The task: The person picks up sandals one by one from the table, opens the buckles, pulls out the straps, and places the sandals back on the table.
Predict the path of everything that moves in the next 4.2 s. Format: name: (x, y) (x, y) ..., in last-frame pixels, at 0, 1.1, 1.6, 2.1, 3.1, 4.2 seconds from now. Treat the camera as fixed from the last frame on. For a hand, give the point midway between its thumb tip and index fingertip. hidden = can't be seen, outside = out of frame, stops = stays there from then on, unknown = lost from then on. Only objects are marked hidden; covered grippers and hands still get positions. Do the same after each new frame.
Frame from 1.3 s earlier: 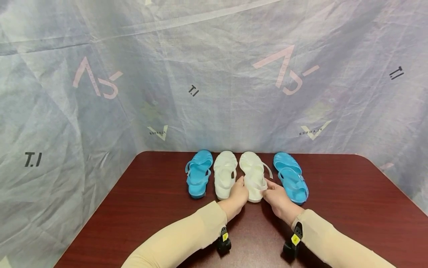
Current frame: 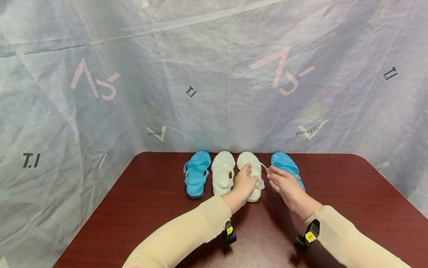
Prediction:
blue jelly sandal: (288, 170) (288, 170) (288, 170) (289, 177) (289, 178) (286, 181)
left hand: (254, 170) (276, 171) (284, 175) (287, 183) (288, 184) (288, 189)
right hand: (271, 171) (295, 163) (299, 167) (301, 176) (299, 181) (297, 186)

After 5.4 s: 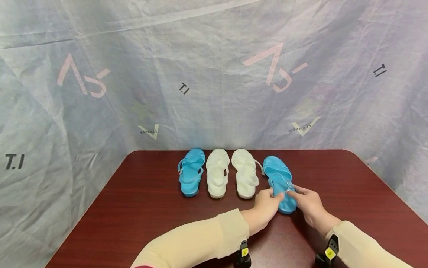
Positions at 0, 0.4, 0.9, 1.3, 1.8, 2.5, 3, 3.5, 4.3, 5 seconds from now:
blue jelly sandal: (280, 184) (281, 186) (282, 189) (283, 191) (284, 195) (284, 199) (285, 202) stops
left hand: (280, 191) (280, 194) (281, 197) (281, 200) (283, 205) (284, 211) (286, 214) (285, 215) (289, 194) (305, 206)

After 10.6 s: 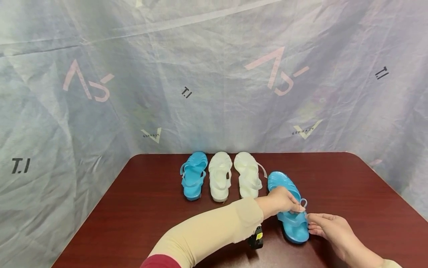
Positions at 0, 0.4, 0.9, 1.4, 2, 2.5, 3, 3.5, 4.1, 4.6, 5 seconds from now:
right hand: (308, 217) (306, 216) (305, 212) (307, 210) (301, 205) (302, 202) (301, 193) (305, 191) (301, 204) stops

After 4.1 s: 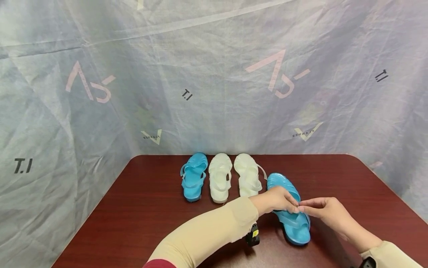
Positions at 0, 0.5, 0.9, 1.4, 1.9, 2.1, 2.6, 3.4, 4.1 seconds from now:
left hand: (301, 209) (297, 207) (298, 206) (299, 205) (299, 205) (299, 205) (294, 204) (287, 203) (283, 203)

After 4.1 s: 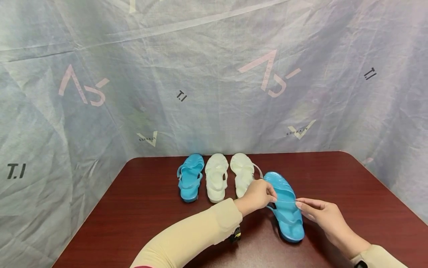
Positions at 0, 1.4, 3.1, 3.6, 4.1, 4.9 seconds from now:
blue jelly sandal: (285, 206) (285, 206) (284, 203) (283, 197) (282, 192) (281, 189)
left hand: (278, 201) (266, 195) unknown
right hand: (297, 202) (303, 202) (296, 213) (294, 206) (293, 201) (293, 197)

